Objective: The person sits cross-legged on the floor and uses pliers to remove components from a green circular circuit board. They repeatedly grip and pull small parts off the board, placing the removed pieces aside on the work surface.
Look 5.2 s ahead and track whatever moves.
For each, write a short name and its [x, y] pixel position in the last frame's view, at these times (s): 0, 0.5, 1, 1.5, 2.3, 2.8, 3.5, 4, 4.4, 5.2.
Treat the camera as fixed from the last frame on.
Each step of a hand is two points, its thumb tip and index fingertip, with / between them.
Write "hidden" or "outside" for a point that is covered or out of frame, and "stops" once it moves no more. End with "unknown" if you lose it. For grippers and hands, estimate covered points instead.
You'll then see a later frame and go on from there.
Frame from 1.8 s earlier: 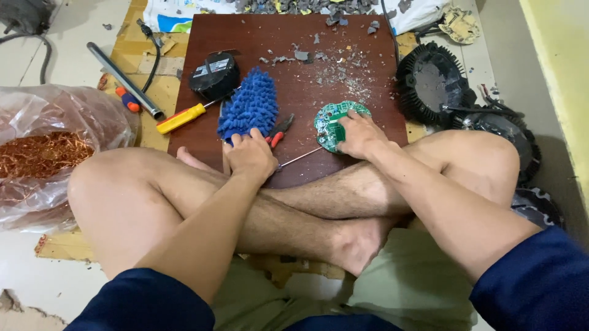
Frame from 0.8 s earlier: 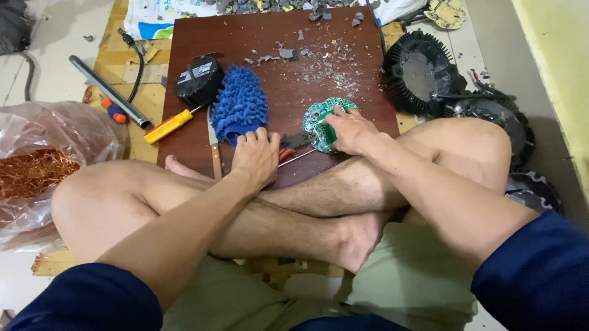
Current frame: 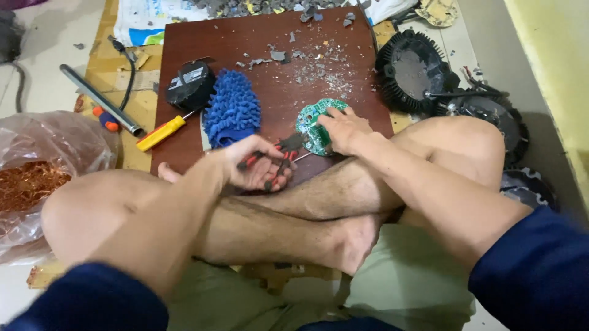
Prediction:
red and black pliers: [279, 154] [275, 148] [280, 134] [265, 126] [274, 148] [285, 146] [283, 146] [283, 151] [279, 144] [282, 145]
left hand: [284, 157]/[290, 165] [273, 166]/[278, 169] [257, 153]/[269, 114] [254, 154]/[253, 124] [260, 163]/[259, 136] [281, 161]/[272, 163] [275, 170]/[268, 157] [276, 174]/[265, 154] [279, 165]/[262, 153] [283, 151]/[264, 146]
right hand: [328, 149]/[320, 126] [328, 146]/[324, 123] [335, 94]/[307, 122] [326, 127]/[310, 117] [324, 146]/[324, 116] [323, 146]/[330, 117] [322, 150]/[329, 119] [318, 146]/[326, 114] [321, 147]/[324, 115] [307, 152]/[326, 120]

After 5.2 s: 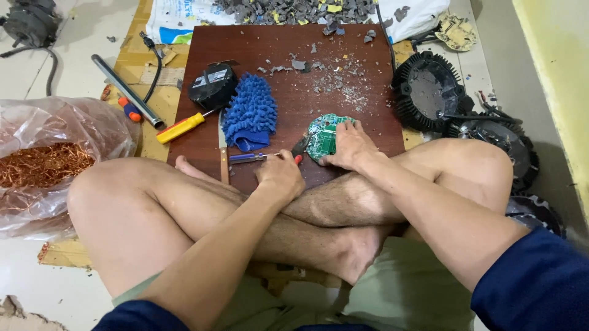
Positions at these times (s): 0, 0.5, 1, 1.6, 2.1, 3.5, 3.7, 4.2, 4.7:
red and black pliers: [296, 153] [289, 153] [291, 152] [290, 165] [291, 157] [272, 155] [272, 158] stops
green circular circuit board: [330, 138] [330, 138] [329, 139] [329, 136] [329, 137] [325, 133] [328, 129] [313, 142] [322, 139]
left hand: [297, 158]/[279, 152] [280, 159]/[275, 155] [279, 152]/[275, 155] [303, 166]/[295, 164] [300, 154]/[298, 158] [271, 175]/[255, 158] [267, 178]/[255, 160] [267, 179]/[254, 162] [260, 167]/[252, 159]
right hand: [320, 160]/[340, 131] [323, 166]/[337, 130] [325, 167]/[336, 133] [333, 160]/[339, 133] [341, 159]/[339, 131] [307, 142]/[303, 129] [298, 148]/[293, 136] [308, 128]/[308, 127] [297, 139]/[302, 139]

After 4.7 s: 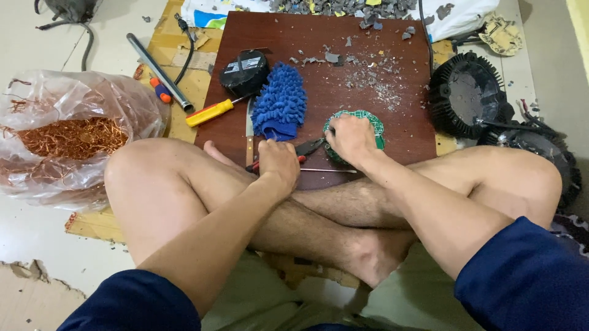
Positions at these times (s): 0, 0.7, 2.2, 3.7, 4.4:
red and black pliers: [302, 152] [303, 148] [298, 145] [307, 151] [299, 172]
left hand: [289, 156]/[281, 149] [285, 151]/[282, 144] [285, 153]/[277, 151] [295, 158]/[289, 149] [324, 165]/[312, 169]
right hand: [329, 131]/[333, 132] [336, 145]/[331, 142] [334, 145]/[331, 136] [328, 145]/[336, 145] [338, 149]/[337, 142]

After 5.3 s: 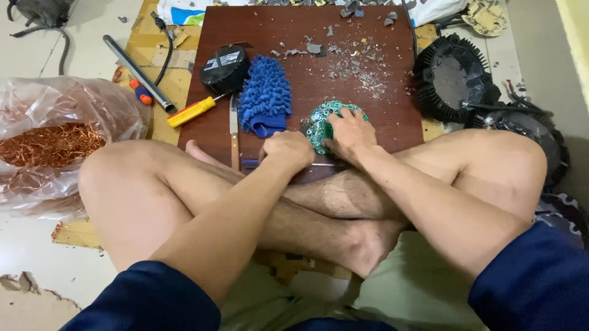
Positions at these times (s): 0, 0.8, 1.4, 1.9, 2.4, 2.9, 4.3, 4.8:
red and black pliers: hidden [293, 165] [298, 162] [296, 160] [290, 163] [282, 140] [298, 155] [301, 161]
green circular circuit board: [334, 127] [320, 135] [321, 135] [320, 135] [318, 136] [320, 134] [324, 144] [323, 140]
left hand: [302, 149]/[293, 153] [302, 156]/[308, 160] [301, 158]/[303, 157] [305, 154]/[305, 158] [303, 158]/[301, 159] [278, 151]/[267, 147] [308, 163]/[314, 163] [309, 159]/[315, 158]
right hand: [326, 142]/[329, 124] [321, 152]/[323, 131] [320, 151]/[321, 132] [319, 152]/[322, 132] [317, 152]/[320, 130] [314, 149]/[321, 127] [311, 150]/[325, 110] [326, 151]/[323, 120]

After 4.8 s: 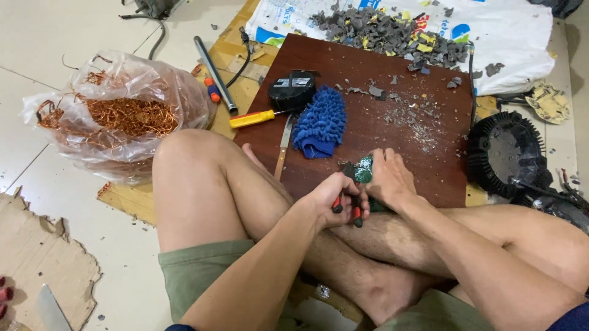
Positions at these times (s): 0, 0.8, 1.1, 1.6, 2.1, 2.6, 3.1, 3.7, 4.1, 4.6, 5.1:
red and black pliers: [348, 190] [354, 191] [352, 165] [359, 168] [358, 170] [327, 166] [331, 166] [338, 166] [337, 173] stops
green circular circuit board: [368, 176] [372, 177] [370, 182] [371, 175] [371, 178] [365, 184] [374, 175] [382, 175] stops
left hand: [357, 190]/[362, 191] [365, 186]/[371, 187] [338, 175]/[333, 163] [378, 181]/[365, 193] [361, 187]/[350, 199] [323, 181]/[311, 164] [318, 168]/[317, 161] [326, 162]/[324, 160] [325, 185]/[322, 169] [325, 183]/[321, 169] [320, 181]/[317, 168]
right hand: [369, 187]/[373, 157] [372, 189]/[381, 157] [357, 178]/[385, 152] [365, 178]/[389, 145] [363, 179]/[386, 148] [358, 188]/[376, 152] [368, 187]/[369, 166] [381, 188]/[373, 164] stops

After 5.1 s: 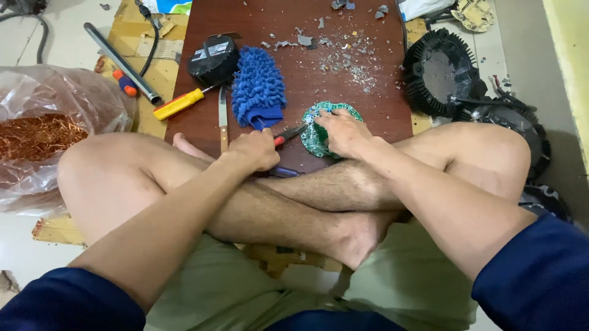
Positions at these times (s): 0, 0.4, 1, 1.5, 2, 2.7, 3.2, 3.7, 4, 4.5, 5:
red and black pliers: [282, 139] [275, 161] [310, 151] [319, 154] [291, 122] [303, 142] [302, 142] [281, 130] [272, 131] stops
green circular circuit board: [329, 129] [330, 127] [334, 118] [330, 123] [321, 138] [334, 127] stops
small electronic component: hidden hidden hidden hidden hidden [323, 111] [325, 108] [320, 115] [309, 133] stops
left hand: [267, 153]/[262, 140] [295, 150]/[290, 163] [321, 135]/[320, 140] [323, 135]/[316, 138] [285, 91]/[279, 103] [310, 159]/[308, 159] [297, 161]/[283, 171] [293, 135]/[289, 123] [310, 140]/[305, 132] [306, 139]/[302, 136] [306, 145]/[304, 139]
right hand: [329, 140]/[317, 121] [329, 141]/[319, 122] [340, 133]/[330, 117] [340, 137]/[327, 121] [330, 142]/[329, 124] [327, 108]/[320, 102] [326, 116]/[324, 105] [326, 114]/[321, 106] [313, 130]/[311, 121] [310, 133]/[307, 126] [309, 133]/[309, 140]

